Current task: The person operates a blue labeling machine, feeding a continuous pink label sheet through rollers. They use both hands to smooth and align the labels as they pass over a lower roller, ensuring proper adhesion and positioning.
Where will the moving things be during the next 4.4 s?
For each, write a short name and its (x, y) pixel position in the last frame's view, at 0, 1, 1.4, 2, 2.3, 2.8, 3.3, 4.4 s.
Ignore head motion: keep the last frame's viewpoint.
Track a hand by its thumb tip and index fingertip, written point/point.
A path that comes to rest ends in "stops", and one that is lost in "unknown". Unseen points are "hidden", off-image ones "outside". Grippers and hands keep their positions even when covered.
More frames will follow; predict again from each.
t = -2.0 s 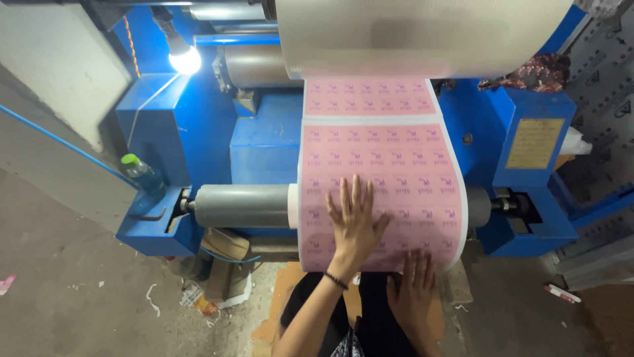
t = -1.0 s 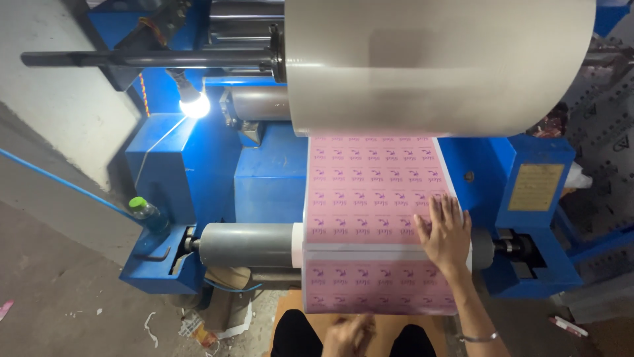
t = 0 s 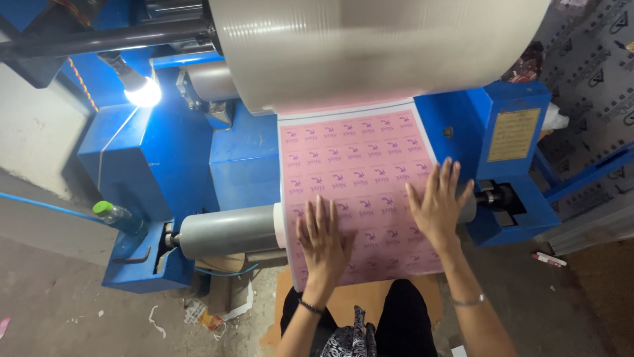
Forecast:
pink printed label sheet roll: (359, 206) (366, 208) (371, 205) (367, 201) (364, 196) (365, 207) stops
left hand: (355, 230)/(330, 204) (356, 190)/(319, 168) (397, 254)/(382, 217) (380, 313)/(368, 280) (302, 289)/(275, 277) (334, 184)/(302, 166) (342, 240)/(319, 211) (375, 204)/(354, 180)
right hand: (409, 185)/(438, 164) (342, 266)/(354, 234) (417, 258)/(421, 244) (315, 202)/(334, 171) (318, 252)/(323, 216) (348, 301)/(341, 278) (398, 171)/(430, 150) (362, 284)/(365, 260)

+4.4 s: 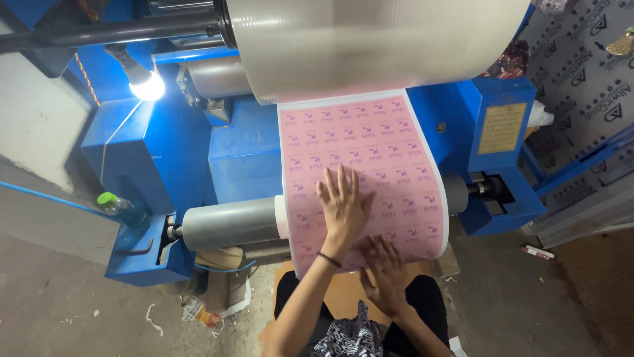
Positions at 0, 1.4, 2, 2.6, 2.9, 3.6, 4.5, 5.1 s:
left hand: (372, 192)/(351, 169) (354, 174)/(331, 153) (378, 241)/(360, 212) (363, 277)/(347, 259) (341, 197)/(318, 182) (371, 256)/(349, 227) (353, 189)/(331, 170) (372, 250)/(351, 220)
right hand: (361, 269)/(364, 245) (364, 254)/(372, 227) (413, 183)/(429, 166) (327, 212)/(334, 183) (342, 255)/(341, 228) (386, 175)/(410, 150) (362, 277)/(366, 254) (385, 166)/(404, 142)

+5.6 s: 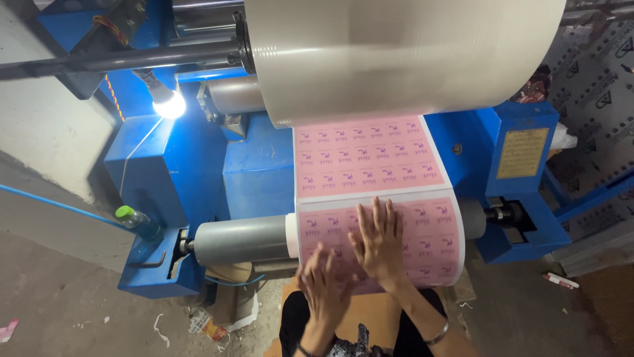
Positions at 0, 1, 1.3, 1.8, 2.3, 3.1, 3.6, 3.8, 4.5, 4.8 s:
left hand: (354, 277)/(331, 254) (397, 272)/(380, 239) (393, 302)/(380, 269) (347, 235)/(321, 210) (375, 209)/(348, 182) (381, 299)/(355, 267) (355, 199)/(324, 176) (375, 200)/(348, 173) (382, 277)/(362, 246) (381, 304)/(357, 271)
right hand: (351, 234)/(361, 204) (419, 215)/(446, 191) (357, 189)/(379, 163) (362, 247)/(384, 216) (393, 289)/(408, 267) (358, 208)/(372, 183) (366, 268)/(379, 238) (371, 284)/(382, 258) (392, 191)/(416, 167) (344, 224)/(359, 191)

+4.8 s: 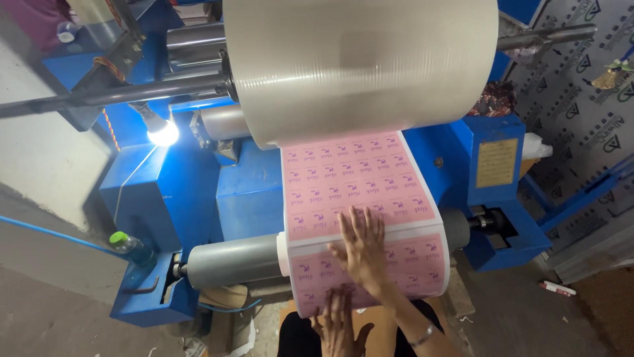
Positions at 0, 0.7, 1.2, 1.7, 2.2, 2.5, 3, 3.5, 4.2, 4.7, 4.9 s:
left hand: (372, 322)/(345, 290) (362, 220)/(335, 196) (375, 288)/(352, 254) (346, 319)/(337, 302) (352, 216)/(334, 211) (375, 254)/(354, 234) (377, 313)/(362, 287) (344, 275)/(343, 272) (362, 311)/(350, 276) (332, 233)/(322, 218) (355, 257)/(333, 232)
right hand: (329, 243)/(341, 210) (368, 318)/(372, 291) (398, 225)/(409, 215) (325, 271)/(327, 242) (399, 298)/(412, 282) (423, 226)/(429, 227) (333, 217)/(342, 194) (352, 293)/(358, 260) (350, 275)/(342, 236) (338, 314)/(334, 288) (371, 296)/(368, 285)

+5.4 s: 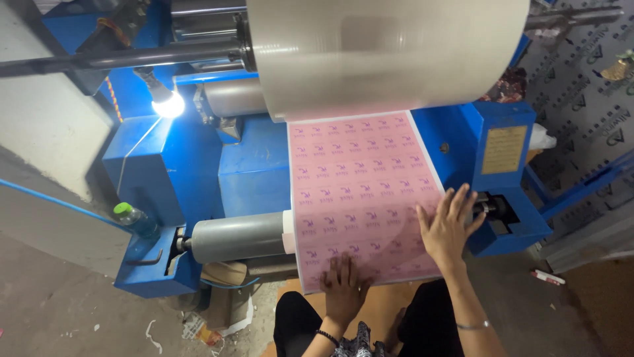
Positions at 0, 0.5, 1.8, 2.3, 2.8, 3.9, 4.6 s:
left hand: (370, 280)/(350, 259) (374, 323)/(360, 294) (353, 217)/(338, 195) (360, 271)/(344, 246) (360, 212)/(349, 200) (367, 233)/(334, 203) (358, 263)/(347, 252)
right hand: (418, 208)/(450, 190) (353, 201)/(371, 176) (393, 220)/(394, 214) (368, 178)/(378, 158) (379, 228)/(390, 201) (394, 192)/(402, 178) (371, 219)/(378, 196)

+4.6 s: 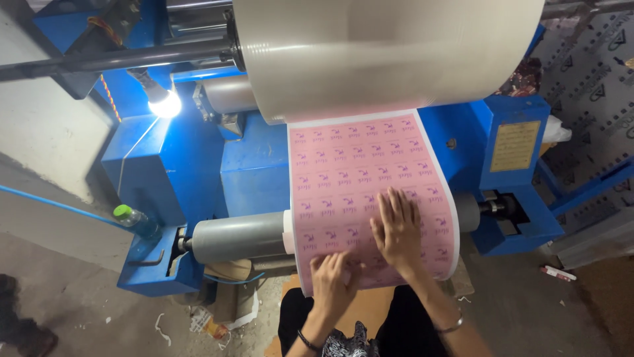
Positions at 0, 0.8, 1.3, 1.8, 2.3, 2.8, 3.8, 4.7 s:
left hand: (361, 265)/(350, 253) (360, 208)/(342, 187) (366, 262)/(348, 235) (365, 307)/(351, 285) (336, 215)/(307, 192) (350, 214)/(314, 190) (337, 209)/(306, 186) (339, 252)/(312, 230)
right hand: (375, 219)/(383, 196) (390, 300)/(393, 283) (376, 182)/(390, 161) (379, 221)/(389, 198) (385, 281)/(393, 259) (432, 220)/(464, 197) (363, 242)/(384, 213) (403, 193)/(428, 174)

